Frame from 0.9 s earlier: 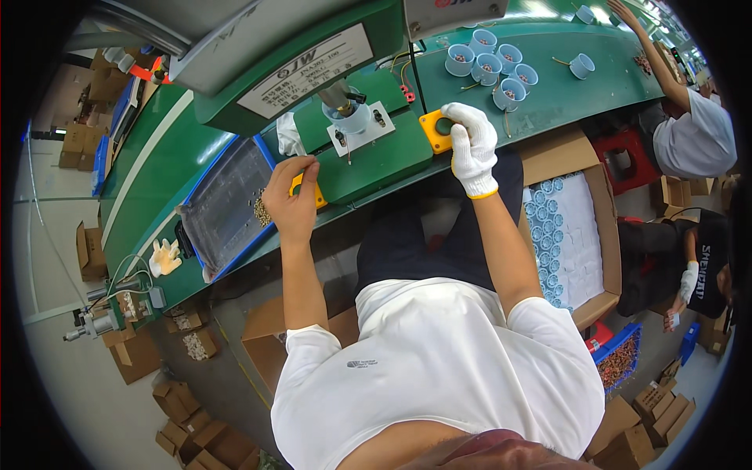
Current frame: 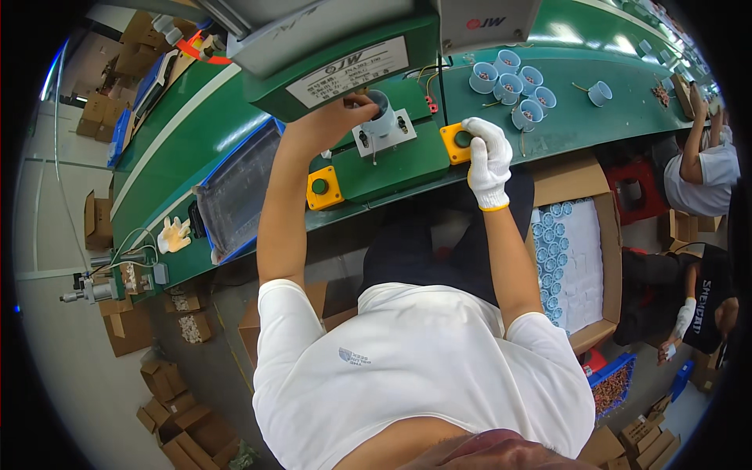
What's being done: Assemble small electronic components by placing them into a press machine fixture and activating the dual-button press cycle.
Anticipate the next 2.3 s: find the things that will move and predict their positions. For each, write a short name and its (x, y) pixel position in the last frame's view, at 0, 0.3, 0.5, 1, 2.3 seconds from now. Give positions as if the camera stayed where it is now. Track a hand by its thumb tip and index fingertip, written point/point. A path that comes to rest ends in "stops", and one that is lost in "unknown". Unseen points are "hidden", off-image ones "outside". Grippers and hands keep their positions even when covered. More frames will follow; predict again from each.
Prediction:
left hand: (377, 107)/(364, 100) (347, 129)/(343, 118) (318, 179)/(313, 173) (344, 146)/(341, 138) (343, 100)/(350, 91)
right hand: (474, 137)/(470, 125) (471, 144)/(472, 129) (464, 151)/(465, 134) (470, 144)/(470, 133) (461, 145)/(460, 137)

